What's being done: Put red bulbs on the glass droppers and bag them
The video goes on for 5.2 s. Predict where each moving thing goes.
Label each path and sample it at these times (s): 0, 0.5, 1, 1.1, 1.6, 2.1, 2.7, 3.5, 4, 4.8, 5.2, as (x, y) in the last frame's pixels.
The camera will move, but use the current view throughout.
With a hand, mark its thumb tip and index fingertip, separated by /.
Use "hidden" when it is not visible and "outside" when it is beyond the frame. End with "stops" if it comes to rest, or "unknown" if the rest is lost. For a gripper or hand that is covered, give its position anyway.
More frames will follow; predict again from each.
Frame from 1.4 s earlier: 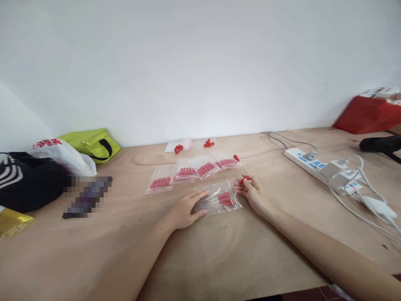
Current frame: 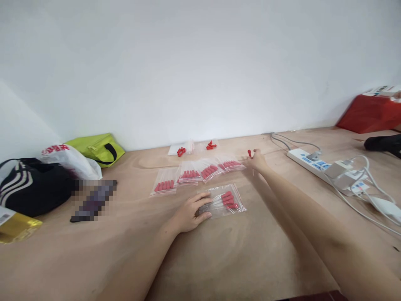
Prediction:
clear zip bag of droppers: (223, 201) (223, 201) (224, 200) (223, 200) (224, 199) (226, 200) (231, 206) (235, 191) (234, 189) stops
glass dropper with red bulb: (251, 159) (249, 176) (234, 184) (231, 187) (224, 192) hidden hidden hidden hidden hidden hidden
left hand: (209, 215)/(214, 202) (210, 214)/(214, 201) (210, 214)/(212, 194) (210, 214)/(212, 194) (210, 213)/(213, 194) (208, 211)/(215, 203) (210, 207)/(218, 202) (228, 211)/(230, 202) (227, 208)/(228, 199) (221, 202)/(222, 204) (223, 202)/(223, 204)
right hand: (247, 160)/(251, 153) (248, 174)/(255, 170) (235, 185)/(240, 184) (232, 189)/(237, 188) (229, 191)/(225, 191) (233, 190)/(232, 187) (243, 217)/(235, 198) (247, 211)/(243, 199) (250, 203)/(244, 202) (250, 201)/(250, 204) (237, 202)/(235, 201)

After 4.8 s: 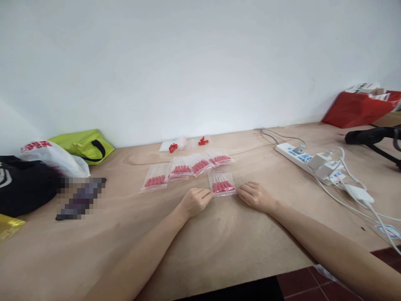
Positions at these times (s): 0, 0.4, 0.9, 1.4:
right hand: (238, 194)/(238, 197) (226, 196)/(224, 194) (218, 195)/(218, 196) (232, 191)/(231, 193)

